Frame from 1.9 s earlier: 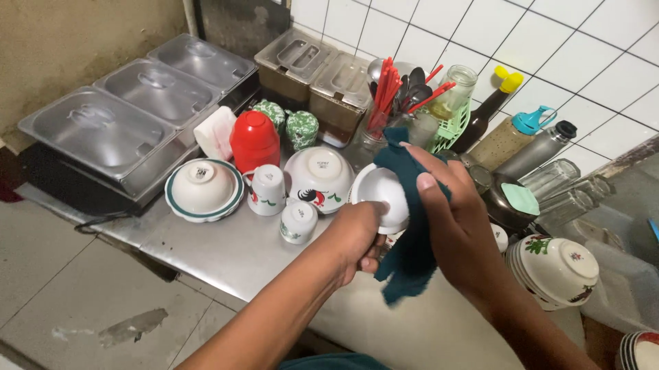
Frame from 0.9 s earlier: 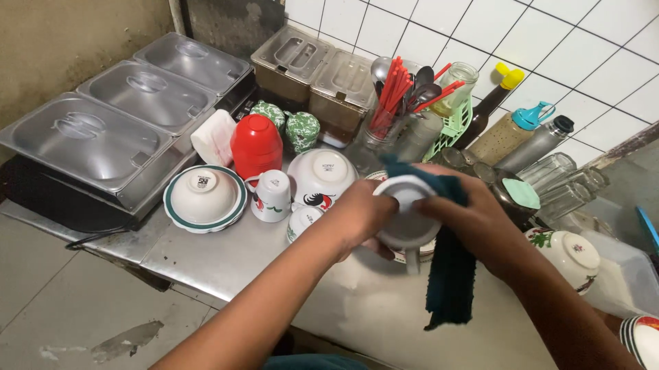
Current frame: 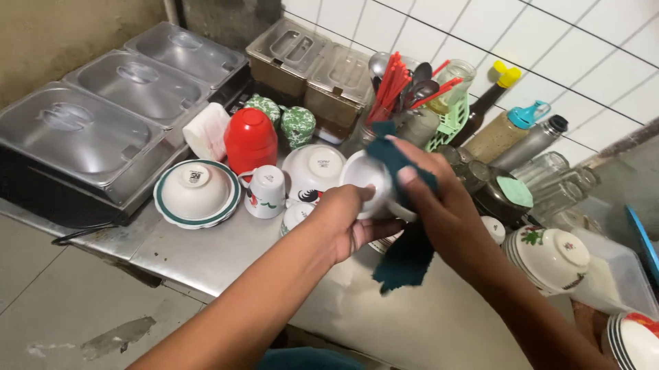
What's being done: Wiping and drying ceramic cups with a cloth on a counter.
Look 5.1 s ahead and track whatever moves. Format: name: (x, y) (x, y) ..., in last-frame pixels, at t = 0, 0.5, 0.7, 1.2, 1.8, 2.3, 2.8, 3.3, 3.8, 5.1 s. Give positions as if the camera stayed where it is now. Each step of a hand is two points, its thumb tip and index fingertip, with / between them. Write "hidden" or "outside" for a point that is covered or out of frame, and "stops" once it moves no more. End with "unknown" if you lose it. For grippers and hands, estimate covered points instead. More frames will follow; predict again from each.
white cup with green leaf print: (371, 185) (376, 184) (380, 179) (402, 190) (372, 203) (372, 204) (375, 197) (353, 189) (365, 194) (372, 198)
dark teal cloth: (408, 221) (421, 223) (413, 218) (421, 260) (404, 222) (394, 248) (412, 242) (427, 248) (420, 242) (401, 240)
left hand: (369, 189)/(383, 192) (373, 193)/(393, 199) (378, 182)/(395, 189) (406, 167)/(415, 182) (378, 151)/(392, 168) (357, 160)/(384, 179) (352, 158)/(383, 174) (328, 156)/(368, 165) (337, 156)/(374, 167) (354, 159)/(387, 171)
right hand: (407, 176)/(394, 145) (417, 176)/(402, 147) (424, 163)/(409, 140) (448, 174)/(416, 167) (388, 194)/(401, 158) (414, 175)/(395, 173) (412, 185)/(402, 171) (409, 199)/(397, 185) (413, 188)/(401, 171) (407, 163)/(380, 148)

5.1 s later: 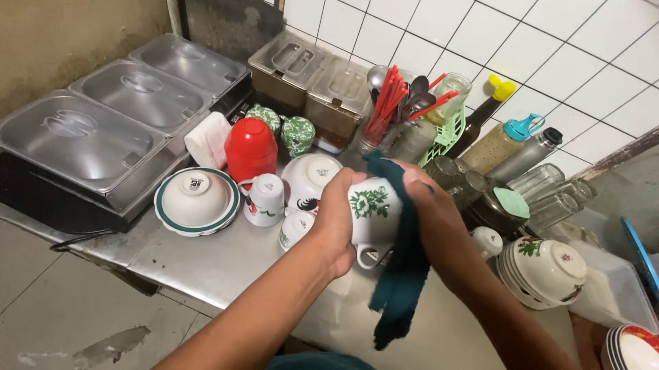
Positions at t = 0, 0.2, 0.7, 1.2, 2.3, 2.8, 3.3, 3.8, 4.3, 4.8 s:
white cup with green leaf print: (375, 214) (362, 228) (405, 224) (412, 227) (416, 239) (419, 243) (444, 263) (492, 258) (498, 259) (485, 288)
dark teal cloth: (404, 257) (391, 235) (440, 261) (444, 270) (445, 286) (449, 290) (479, 329) (485, 334) (493, 338) (512, 314)
left hand: (358, 176)/(390, 187) (348, 178)/(387, 184) (403, 189)/(425, 199) (412, 195)/(437, 206) (418, 196)/(439, 210) (418, 205)/(440, 215) (430, 218)/(449, 234) (484, 236)/(463, 239) (529, 274)/(460, 235) (514, 267)/(464, 244)
right hand: (410, 181)/(384, 166) (371, 208)/(371, 177) (445, 197)/(432, 187) (444, 210)/(449, 191) (455, 210)/(433, 212) (473, 214)/(440, 213) (497, 240)/(451, 235) (532, 247)/(467, 238) (546, 259)/(480, 244) (522, 271)/(513, 230)

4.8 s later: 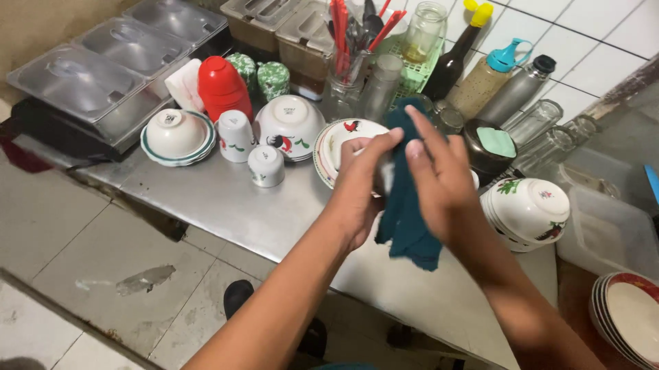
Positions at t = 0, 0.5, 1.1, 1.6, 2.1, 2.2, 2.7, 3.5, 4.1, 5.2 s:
white cup with green leaf print: (386, 173) (383, 151) (398, 182) (406, 176) (415, 169) (412, 174) (409, 196) (400, 196) (387, 183) (398, 169)
dark teal cloth: (409, 195) (413, 200) (409, 204) (403, 209) (423, 220) (418, 219) (423, 219) (417, 223) (422, 231) (416, 227)
left hand: (396, 139)/(380, 140) (417, 129)/(386, 138) (405, 143)/(392, 153) (397, 125)/(386, 145) (392, 119)/(414, 142) (390, 124)/(407, 147) (399, 158)/(413, 164) (384, 167)/(402, 171) (370, 161)/(405, 161) (412, 231)/(403, 160)
right hand: (413, 150)/(414, 114) (427, 136)/(421, 114) (430, 142)/(410, 133) (412, 160)/(420, 125) (470, 135)/(425, 130) (470, 144)/(432, 128) (450, 176)/(445, 151) (453, 168)/(427, 149) (439, 170)/(406, 181) (396, 208)/(382, 169)

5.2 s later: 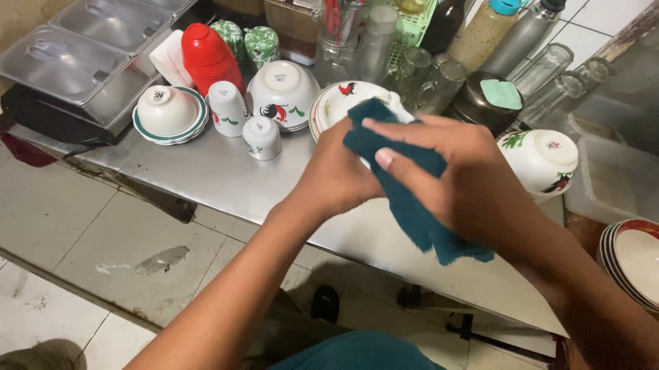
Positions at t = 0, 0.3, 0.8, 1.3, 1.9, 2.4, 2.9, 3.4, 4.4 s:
white cup with green leaf print: (386, 123) (387, 151) (380, 148) (388, 148) (325, 163) (291, 176) (312, 175) (314, 185) (308, 148)
dark teal cloth: (412, 185) (444, 171) (481, 172) (427, 260) (519, 261) (469, 203) stops
left hand: (405, 188)/(391, 114) (398, 196)/(396, 117) (379, 194)/(382, 116) (368, 180)/(401, 115) (340, 197)/(314, 132) (284, 157)/(299, 160) (300, 159)/(314, 167) (289, 164)/(308, 184) (287, 154)/(296, 157)
right hand: (384, 164)/(367, 124) (419, 141)/(409, 110) (455, 133)/(447, 107) (388, 172)/(384, 191) (458, 187)/(444, 183) (362, 206)/(361, 179) (313, 164)/(307, 177) (284, 164)/(308, 164) (285, 148)/(301, 120)

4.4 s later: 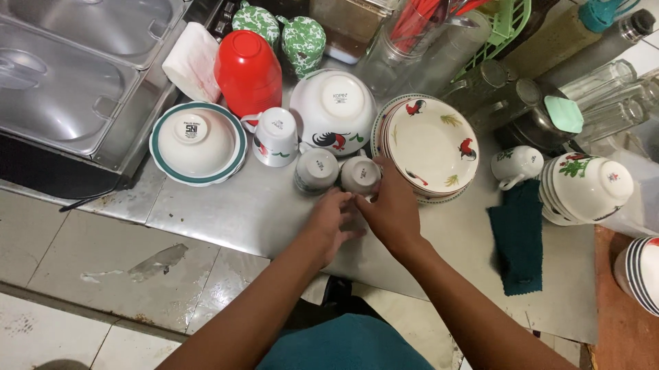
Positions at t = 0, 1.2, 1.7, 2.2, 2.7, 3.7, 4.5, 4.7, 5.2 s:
white cup with green leaf print: (360, 176) (348, 184) stops
dark teal cloth: (518, 236) (518, 236) (518, 236) (514, 248) (532, 273) (456, 272) (436, 255) (443, 251) (431, 270)
white cup with green floral print: (517, 164) (559, 178) (526, 230) (476, 227) (464, 231) (432, 212) (408, 201) (422, 195) (436, 189)
left hand: (348, 194)/(353, 192) (462, 224)/(454, 224) (548, 208)/(521, 200) (479, 206)/(499, 209) (472, 210)/(492, 210) (416, 185)/(442, 199) (396, 186)/(421, 192) (404, 185)/(433, 186) (417, 188)/(417, 182)
right hand: (356, 197)/(374, 162) (552, 175)/(572, 165) (572, 226)/(519, 241) (516, 245)/(526, 222) (537, 251)/(529, 215) (488, 219)/(460, 223) (469, 225)/(440, 194) (493, 206)/(444, 192) (488, 212)/(445, 206)

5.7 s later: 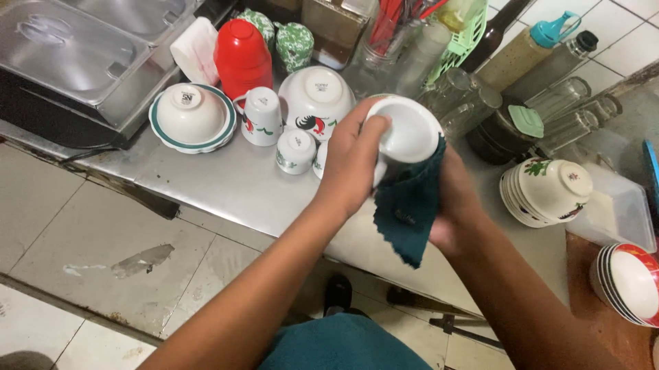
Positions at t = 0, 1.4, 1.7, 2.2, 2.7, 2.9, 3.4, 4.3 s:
dark teal cloth: (410, 206) (434, 205) (449, 197) (415, 193) (432, 199) (432, 195) (418, 208) (407, 167)
white cup with green floral print: (403, 134) (359, 129) (350, 118) (383, 133) (389, 126) (388, 129) (378, 129) (364, 131)
left hand: (383, 119)/(398, 107) (329, 74)/(352, 107) (310, 80)/(360, 84) (384, 88)/(392, 116) (393, 93)/(379, 99) (390, 93)/(405, 98) (384, 92)/(394, 101) (358, 86)/(386, 96)
right hand: (428, 130)/(395, 130) (419, 169)/(406, 152) (485, 123)/(451, 132) (440, 126)/(418, 127) (438, 131)/(414, 138) (441, 118)/(424, 123) (418, 150)/(418, 137) (395, 137)/(398, 100)

